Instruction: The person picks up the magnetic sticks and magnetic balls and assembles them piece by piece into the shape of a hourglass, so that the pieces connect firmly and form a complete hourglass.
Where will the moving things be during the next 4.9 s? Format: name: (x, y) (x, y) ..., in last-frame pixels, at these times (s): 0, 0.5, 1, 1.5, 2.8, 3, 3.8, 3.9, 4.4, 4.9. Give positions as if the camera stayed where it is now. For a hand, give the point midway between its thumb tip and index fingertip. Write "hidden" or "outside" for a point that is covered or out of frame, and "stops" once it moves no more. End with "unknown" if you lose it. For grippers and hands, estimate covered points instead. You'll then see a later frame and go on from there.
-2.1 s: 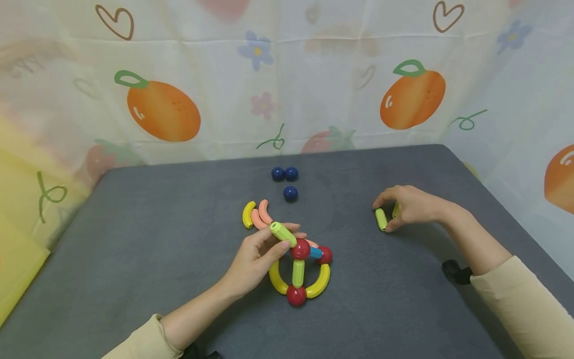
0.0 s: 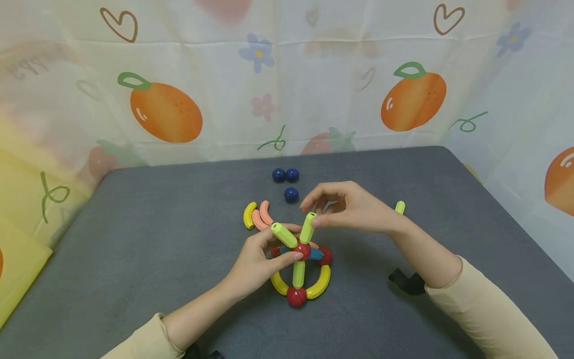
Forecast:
dark blue magnetic ball: (291, 195) (291, 195) (290, 195) (291, 195) (267, 220) stops
left hand: (297, 241) (297, 243) (297, 242) (298, 243) (289, 236) (288, 235) (276, 221) stops
right hand: (302, 215) (292, 183) (282, 186) (281, 193) (263, 219) (263, 220) (285, 168) (286, 166) stops

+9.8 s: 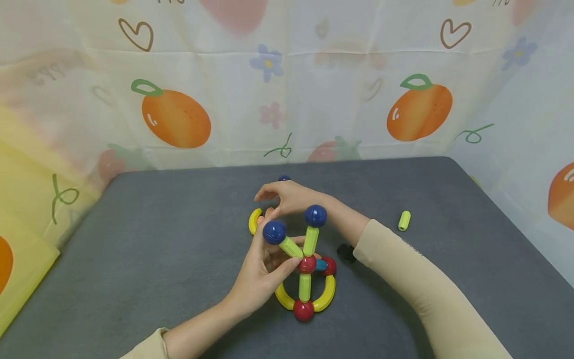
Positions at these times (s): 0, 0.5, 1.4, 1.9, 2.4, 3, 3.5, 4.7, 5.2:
yellow curved magnetic stick: (253, 219) (253, 219) (253, 221) (251, 213) hidden hidden (301, 197) (291, 203) (288, 208)
right hand: (255, 209) (242, 224) (241, 229) (238, 221) (238, 212) (274, 193) (300, 199) (291, 203) (287, 204)

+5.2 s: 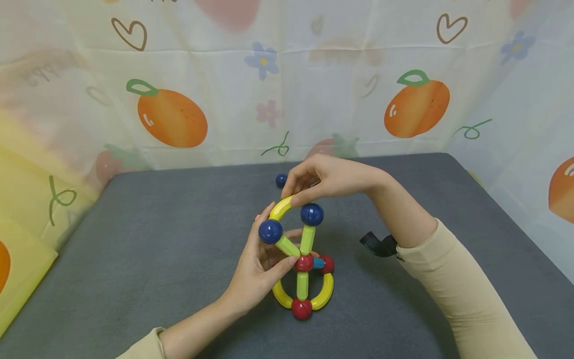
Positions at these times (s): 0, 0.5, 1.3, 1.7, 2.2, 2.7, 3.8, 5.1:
magnetic stick and ball structure: (303, 271) (303, 266) (303, 263) (303, 264) (303, 264) (303, 264) (304, 264) (307, 258)
right hand: (283, 203) (289, 203) (299, 212) (303, 212) (305, 214) (291, 207) (286, 210) (380, 187)

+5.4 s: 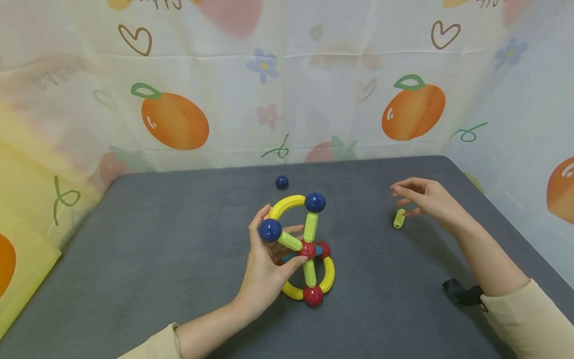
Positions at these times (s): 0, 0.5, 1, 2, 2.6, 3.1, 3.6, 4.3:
light green magnetic stick: (399, 218) (399, 218) (399, 219) (340, 217) (315, 239) stops
right hand: (386, 189) (392, 197) (385, 212) (336, 215) (311, 241) (308, 244) (310, 244) (324, 205)

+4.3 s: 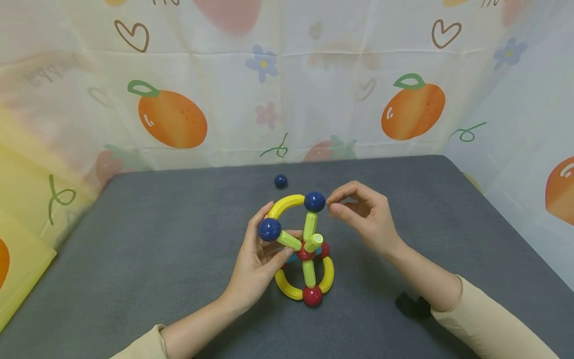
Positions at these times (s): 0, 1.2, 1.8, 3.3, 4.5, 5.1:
dark blue magnetic ball: (281, 182) (281, 181) (290, 185) (325, 231) stops
right hand: (324, 205) (273, 177) (278, 185) (318, 235) (333, 214) (315, 172)

